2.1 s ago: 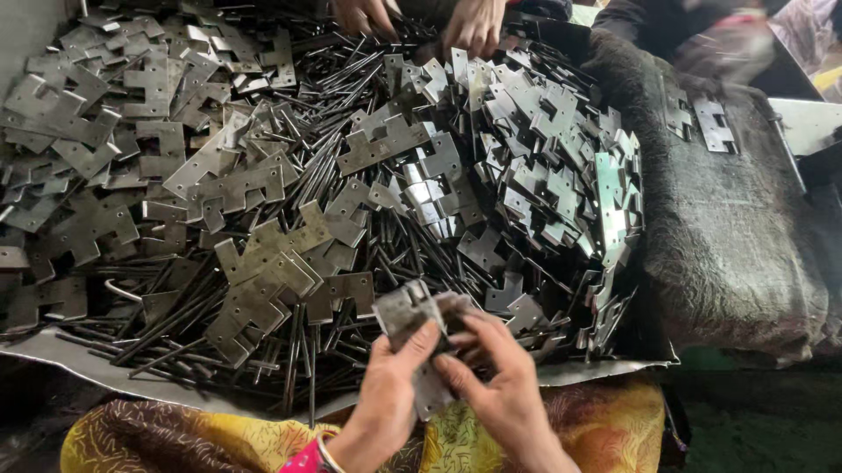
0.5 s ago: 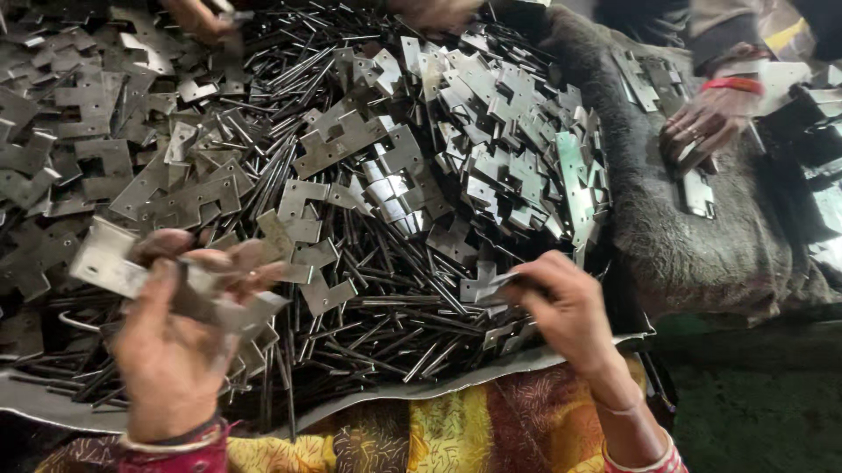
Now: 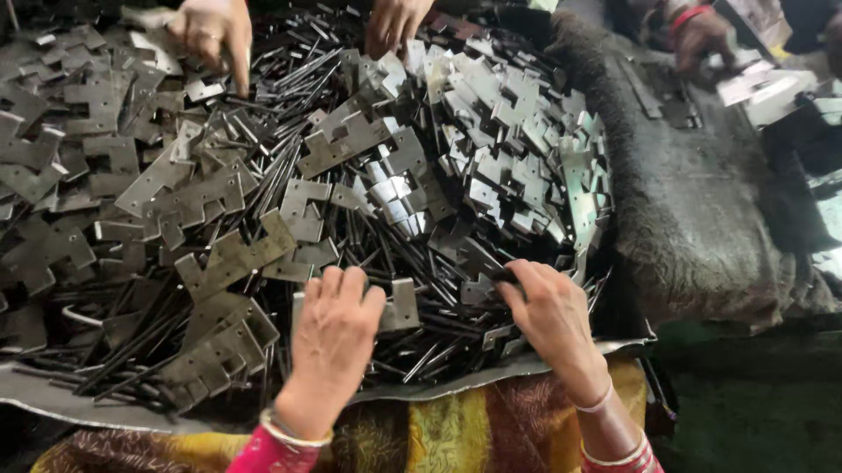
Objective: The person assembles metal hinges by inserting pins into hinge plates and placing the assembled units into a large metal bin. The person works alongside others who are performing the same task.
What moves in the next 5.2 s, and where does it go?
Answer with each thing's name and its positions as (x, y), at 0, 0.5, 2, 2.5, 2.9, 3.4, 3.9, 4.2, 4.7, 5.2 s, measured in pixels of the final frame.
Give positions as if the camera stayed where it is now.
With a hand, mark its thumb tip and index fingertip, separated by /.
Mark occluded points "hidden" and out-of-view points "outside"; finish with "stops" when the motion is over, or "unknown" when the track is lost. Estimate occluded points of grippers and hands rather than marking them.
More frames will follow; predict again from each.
notched steel hinge plate: (375, 305) (302, 318) (720, 179) (720, 179) hidden hidden hidden hidden hidden hidden
notched steel hinge plate: (489, 260) (457, 262) hidden hidden hidden hidden hidden hidden hidden hidden
notched steel hinge plate: (237, 256) (237, 256) (197, 209) (246, 268) (387, 307) (323, 318) (362, 345) (407, 334) (701, 184) (699, 178)
notched steel hinge plate: (476, 292) (476, 292) (476, 292) (479, 290) (503, 288) (504, 279) (392, 340) (424, 331) (713, 184) (710, 178)
notched steel hinge plate: (307, 208) (307, 208) (307, 208) (307, 208) (307, 208) (307, 208) (307, 208) (307, 208) (310, 202) (278, 212)
left hand: (369, 310)/(370, 305) (316, 283)/(340, 277) (230, 247)/(213, 225) (288, 300)/(286, 286) (378, 319)/(381, 299) (330, 287)/(355, 281) (349, 312)/(388, 309) (396, 304)/(421, 286) (307, 211)/(270, 202) (304, 211)/(280, 209)
right hand: (502, 283)/(511, 270) (467, 294)/(468, 281) (662, 198)/(679, 193) (484, 301)/(474, 263) (497, 292)/(508, 279) (529, 247)/(498, 264) (395, 322)/(392, 275) (434, 349)/(422, 328) (718, 181)/(726, 181) (547, 279)/(557, 265)

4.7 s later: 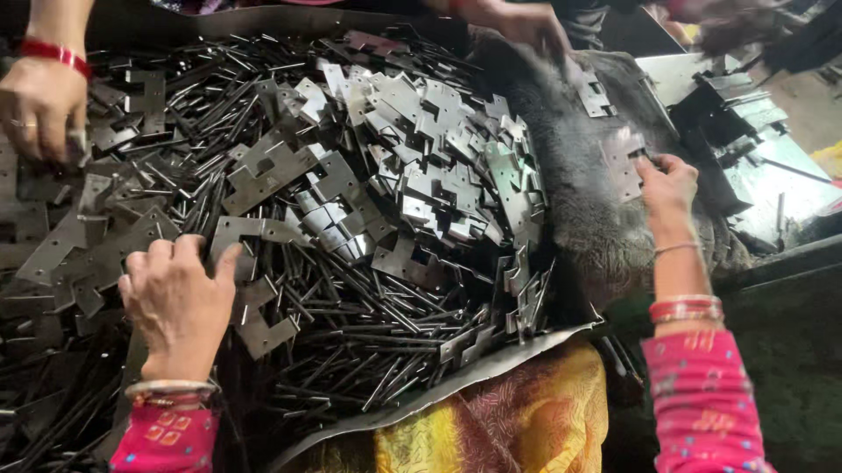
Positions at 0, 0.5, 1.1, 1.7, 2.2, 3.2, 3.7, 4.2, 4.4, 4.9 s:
notched steel hinge plate: (234, 243) (196, 261) (209, 310) (369, 343) (325, 366) (544, 191) (591, 148) (585, 163) (585, 163) hidden
notched steel hinge plate: (467, 344) (467, 344) (449, 345) (463, 293) (390, 287) hidden hidden hidden hidden hidden
notched steel hinge plate: (261, 319) (261, 319) (261, 319) (261, 319) (261, 319) (261, 319) (261, 319) (230, 290) (168, 322) (297, 344)
notched steel hinge plate: hidden hidden hidden hidden hidden hidden hidden hidden (457, 345) (454, 322)
left hand: (237, 251)/(194, 247) (230, 253)/(204, 254) (263, 332)/(268, 317) (379, 341)/(373, 330) (317, 319)/(351, 315) (243, 298)/(186, 291) (242, 296)/(188, 297) (235, 292)/(208, 292) (135, 295)/(144, 289) (311, 354)/(292, 347)
right hand: (638, 159)/(645, 158) (487, 282)/(494, 267) (446, 352)/(448, 335) (480, 280)/(484, 270) (416, 347)/(429, 315) (562, 208)/(566, 197) (596, 168)/(614, 160) (470, 349)/(469, 333) (467, 347)/(472, 331) (454, 327)/(452, 312)

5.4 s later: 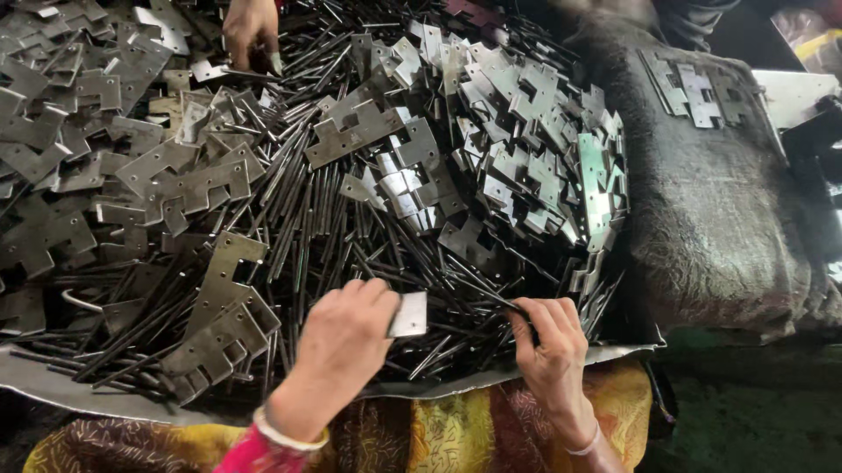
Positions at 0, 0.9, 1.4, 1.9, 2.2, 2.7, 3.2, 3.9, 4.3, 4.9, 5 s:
notched steel hinge plate: (401, 315) (376, 310) (395, 333) (634, 214) (692, 193) (707, 182) stops
notched steel hinge plate: (489, 292) (472, 260) (415, 325) hidden hidden hidden hidden hidden hidden hidden hidden
notched steel hinge plate: (224, 279) (224, 279) (224, 279) (240, 253) (178, 252) (169, 258) (453, 336) (305, 266) (407, 319) (436, 376) (440, 375)
notched steel hinge plate: hidden hidden hidden hidden (594, 281) (594, 281) (590, 282) (528, 291) (439, 362) (496, 309) (502, 307)
steel hinge pin: hidden hidden hidden hidden hidden hidden hidden (352, 315) (392, 329) (443, 346) (444, 345)
left hand: (385, 325)/(388, 310) (349, 261)/(392, 259) (388, 283)/(408, 269) (224, 256)/(202, 255) (160, 223)/(165, 223) (159, 255)/(187, 241) (439, 363)/(430, 344) (332, 253)/(350, 248) (417, 303)/(436, 304) (400, 371)/(415, 370) (413, 373)/(422, 365)
right hand: (511, 310)/(517, 300) (490, 314)/(487, 305) (426, 338)/(420, 316) (647, 239)/(651, 229) (714, 187)/(729, 186) (568, 309)/(601, 317) (579, 296)/(599, 313) (583, 316)/(576, 312) (467, 340)/(471, 331) (534, 283)/(537, 278) (543, 289)/(541, 279)

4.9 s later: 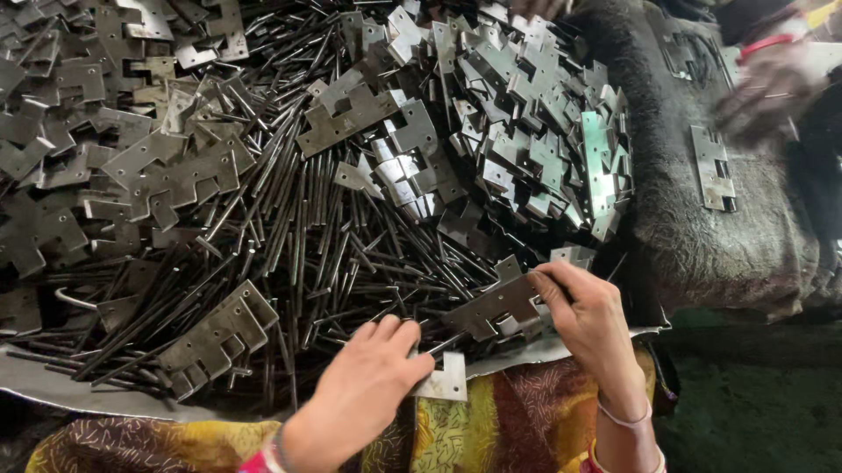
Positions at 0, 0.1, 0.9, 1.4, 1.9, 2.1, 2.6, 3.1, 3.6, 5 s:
notched steel hinge plate: (437, 377) (442, 376) (391, 340) (403, 337) (572, 218) (730, 154) (722, 162) (722, 162) (722, 162) hidden
notched steel hinge plate: (497, 309) (503, 306) (407, 340) (406, 339) hidden hidden hidden hidden hidden hidden
notched steel hinge plate: (217, 344) (217, 344) (217, 344) (217, 344) (199, 339) (217, 300) (208, 265) (286, 300) (393, 337) (412, 326)
notched steel hinge plate: hidden hidden (513, 294) (513, 294) (513, 294) (513, 294) (513, 294) (531, 295) (508, 264) (427, 319)
notched steel hinge plate: (214, 331) (214, 331) (214, 331) (214, 331) (205, 328) (230, 292) (258, 239) (231, 245) stops
left hand: (401, 372)/(415, 371) (414, 374)/(423, 366) (394, 299)/(424, 308) (398, 297)/(426, 297) (199, 358)/(177, 324) (205, 314)/(197, 293) (194, 234)/(175, 226) (306, 308)/(297, 292) (373, 361)/(369, 336) (321, 272)/(306, 232)
right hand: (535, 278)/(538, 273) (545, 284)/(543, 273) (447, 305)/(452, 267) (427, 357)/(418, 335) (597, 243)/(587, 235) (730, 174)/(731, 168) (588, 244)/(595, 228) (546, 282)/(536, 275) (520, 296)/(529, 275) (439, 339)/(434, 311)

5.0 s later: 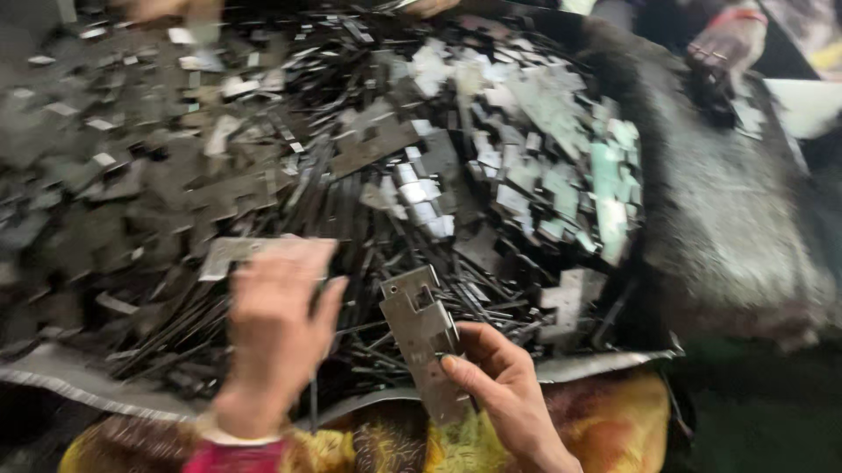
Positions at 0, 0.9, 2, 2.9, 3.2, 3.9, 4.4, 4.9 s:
notched steel hinge plate: (428, 342) (729, 184) (729, 184) hidden hidden hidden hidden hidden
notched steel hinge plate: (250, 256) (171, 313) (266, 280) (348, 337) (385, 353) (411, 342) (415, 340) (726, 162)
notched steel hinge plate: (570, 302) (570, 302) (478, 303) (386, 331) (413, 336) (433, 330) hidden hidden
left hand: (341, 289)/(328, 251) (107, 257)/(173, 231) (314, 279)/(306, 272) (335, 281)/(376, 275) (296, 266)/(299, 260) (186, 281)/(158, 273) (224, 218)/(225, 199) (198, 202)/(201, 197)
right hand: (451, 358)/(446, 330) (673, 201)/(682, 200) (509, 331)/(509, 306) (414, 356)/(420, 315) (431, 351)/(421, 328) (442, 346)/(438, 324) (447, 347)/(443, 327) (736, 171)/(749, 164)

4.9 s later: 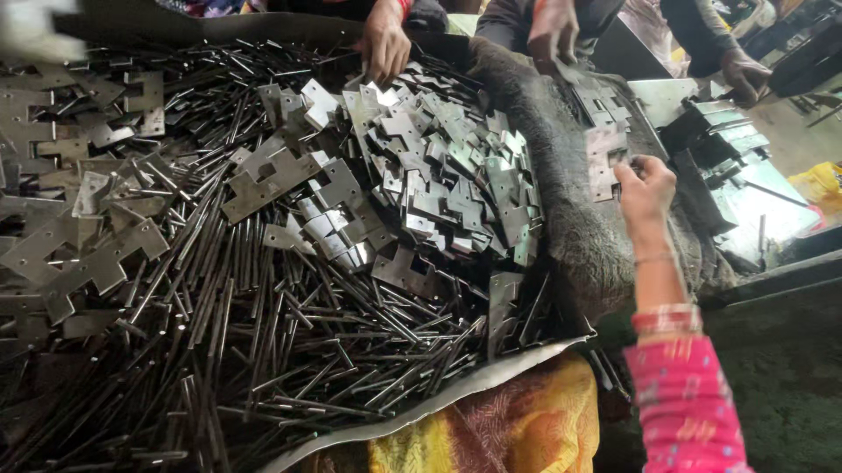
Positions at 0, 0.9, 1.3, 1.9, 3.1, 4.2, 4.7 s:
notched steel hinge plate: (605, 160) (586, 183) (586, 183) hidden hidden hidden hidden
notched steel hinge plate: hidden (224, 309) (254, 317) (176, 338) (492, 243) (599, 184) (599, 184)
notched steel hinge plate: (503, 311) (507, 299) (446, 299) (385, 315) hidden hidden hidden
notched steel hinge plate: hidden hidden hidden hidden hidden (1, 295) (303, 326)
notched steel hinge plate: hidden hidden hidden hidden hidden (459, 269) (379, 332)
left hand: (76, 276)/(82, 268) (257, 324)/(220, 325) (263, 340)/(245, 335) (209, 301)/(222, 285) (111, 274)/(67, 245) (110, 309)/(107, 298) (298, 322)/(295, 311)
right hand: (616, 166)/(626, 159) (501, 297)/(520, 291) (465, 316)/(468, 304) (414, 348)/(421, 315) (520, 264)/(525, 246) (483, 287)/(491, 279) (394, 357)/(410, 318)

